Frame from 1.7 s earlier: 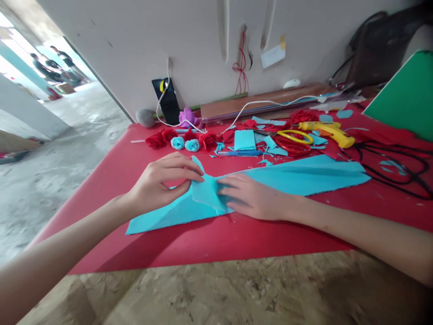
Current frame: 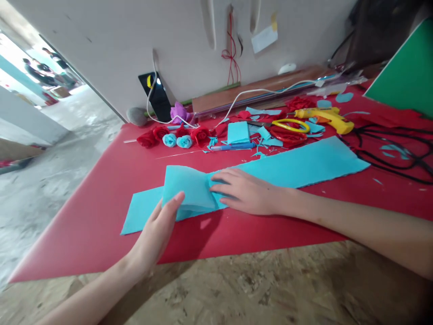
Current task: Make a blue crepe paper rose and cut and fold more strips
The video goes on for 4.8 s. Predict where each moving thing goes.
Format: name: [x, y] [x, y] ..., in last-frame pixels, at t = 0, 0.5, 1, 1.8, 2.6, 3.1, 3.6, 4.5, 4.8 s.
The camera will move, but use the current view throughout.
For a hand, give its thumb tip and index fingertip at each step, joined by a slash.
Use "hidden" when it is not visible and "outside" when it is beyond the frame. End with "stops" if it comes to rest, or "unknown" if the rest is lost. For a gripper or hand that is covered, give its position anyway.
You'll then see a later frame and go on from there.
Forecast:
blue crepe paper strip with a folded end: [200, 191] [206, 183] [205, 180] [194, 188] [188, 178] [187, 176] [187, 174] [189, 172] [193, 177]
right hand: [221, 201]/[213, 194] [226, 166]/[222, 159] [231, 170]/[231, 171] [159, 153]/[156, 155] [143, 129]/[151, 131] [176, 153]/[178, 151] [182, 149]/[178, 146] [185, 144]/[183, 141] [186, 143]/[184, 142]

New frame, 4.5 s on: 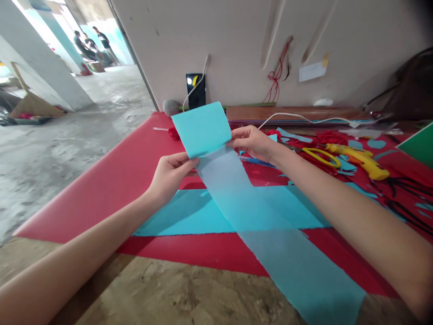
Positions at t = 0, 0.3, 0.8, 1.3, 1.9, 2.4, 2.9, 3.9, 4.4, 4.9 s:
blue crepe paper strip with a folded end: [222, 175] [225, 181] [231, 185] [231, 185] [238, 182] [234, 190] [245, 191] outside [270, 207] [284, 209]
left hand: [200, 160]/[203, 157] [200, 160]/[204, 156] [199, 162]/[205, 156] [199, 162]/[205, 159] [205, 166]/[210, 166] [216, 181]/[222, 175] [215, 179]/[220, 171] [258, 238]/[274, 230] [231, 197]/[237, 206] [258, 224]/[284, 211]
right hand: [226, 147]/[223, 144] [227, 146]/[225, 145] [233, 147]/[227, 146] [226, 154]/[222, 147] [235, 160]/[224, 151] [228, 163]/[219, 154] [252, 177]/[253, 177] outside [273, 190]/[266, 187] [268, 192]/[265, 190]

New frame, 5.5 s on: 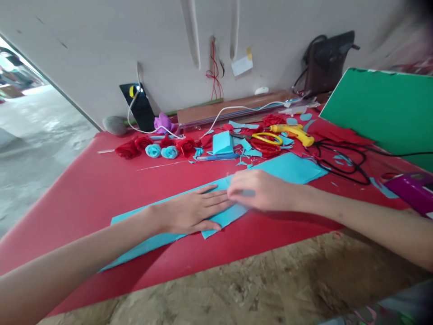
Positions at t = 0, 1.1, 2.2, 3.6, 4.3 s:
blue crepe paper strip with a folded end: [233, 209] [220, 209] [216, 209] [207, 204] [207, 201]
left hand: [219, 232]/[238, 203] [190, 259]/[212, 218] [184, 241]/[204, 221] [168, 200]/[189, 206] [187, 188]/[201, 195]
right hand: [232, 194]/[230, 199] [244, 218]/[225, 220] [243, 216]/[225, 220] [228, 215]/[218, 204] [222, 212]/[214, 203]

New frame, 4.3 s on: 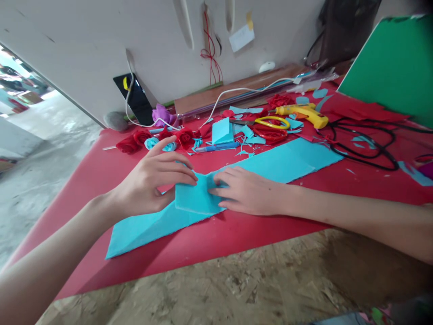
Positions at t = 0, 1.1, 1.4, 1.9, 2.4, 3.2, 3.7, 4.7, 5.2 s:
blue crepe paper strip with a folded end: [203, 194] [209, 188] [199, 193] [201, 193] [219, 182] [234, 183] [217, 175] [179, 135] [167, 116]
left hand: [180, 182]/[195, 189] [194, 174]/[189, 169] [189, 201]/[189, 208] [197, 203]/[197, 209] [199, 201]/[210, 196] [206, 205]/[214, 196] [223, 198]/[208, 158] [169, 130]/[173, 113] [170, 132]/[178, 127]
right hand: [220, 205]/[213, 196] [222, 207]/[217, 197] [222, 204]/[211, 194] [221, 206]/[211, 194] [221, 205]/[218, 199] [247, 165]/[241, 163] [219, 163]/[208, 144] [155, 107]/[155, 107] [131, 69]/[140, 67]

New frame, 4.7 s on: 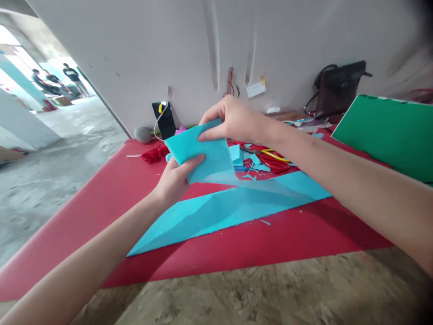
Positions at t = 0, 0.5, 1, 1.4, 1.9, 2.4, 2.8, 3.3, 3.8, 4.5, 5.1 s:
blue crepe paper strip with a folded end: [210, 158] [206, 144] [201, 143] [202, 139] [214, 147] [217, 146] [214, 140] [211, 129] [220, 135] [220, 126] [232, 121]
left hand: [205, 154]/[206, 141] [204, 155]/[208, 151] [200, 151]/[207, 147] [203, 153]/[211, 148] [205, 180]/[210, 162] [207, 149]/[216, 147] [204, 134]/[210, 141] [199, 133]/[202, 137] [214, 148]/[214, 150] [207, 145]/[209, 148] [202, 144]/[205, 140]
right hand: [201, 139]/[200, 138] [197, 118]/[199, 116] [213, 153]/[214, 148] [215, 150]/[206, 140] [223, 134]/[216, 125] [228, 149]/[219, 141] [229, 150]/[216, 138] [230, 146]/[216, 133] [237, 145]/[221, 127] [244, 137]/[243, 139] [251, 134]/[251, 138]

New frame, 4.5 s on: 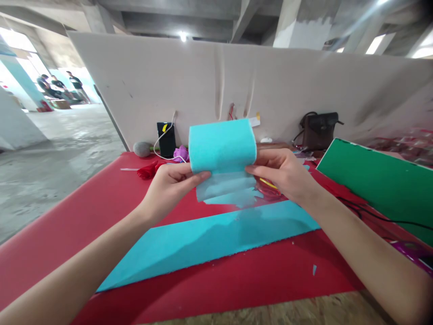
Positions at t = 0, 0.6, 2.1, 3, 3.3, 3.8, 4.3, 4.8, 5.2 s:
blue crepe paper strip with a folded end: [224, 159] [234, 156] [215, 190] [226, 173] [230, 178] [226, 194] [226, 196] [230, 198] [236, 201]
left hand: [211, 174]/[212, 176] [206, 172]/[209, 168] [219, 192]/[223, 188] [196, 168]/[200, 164] [197, 172]/[204, 167] [220, 197]/[231, 193] [223, 200]/[233, 190] [224, 199]/[233, 194] [226, 200]/[234, 198]
right hand: [245, 171]/[243, 172] [251, 169]/[250, 172] [237, 189]/[237, 203] [250, 181]/[259, 187] [247, 184]/[247, 182] [239, 195]/[232, 196] [241, 193]/[232, 199] stops

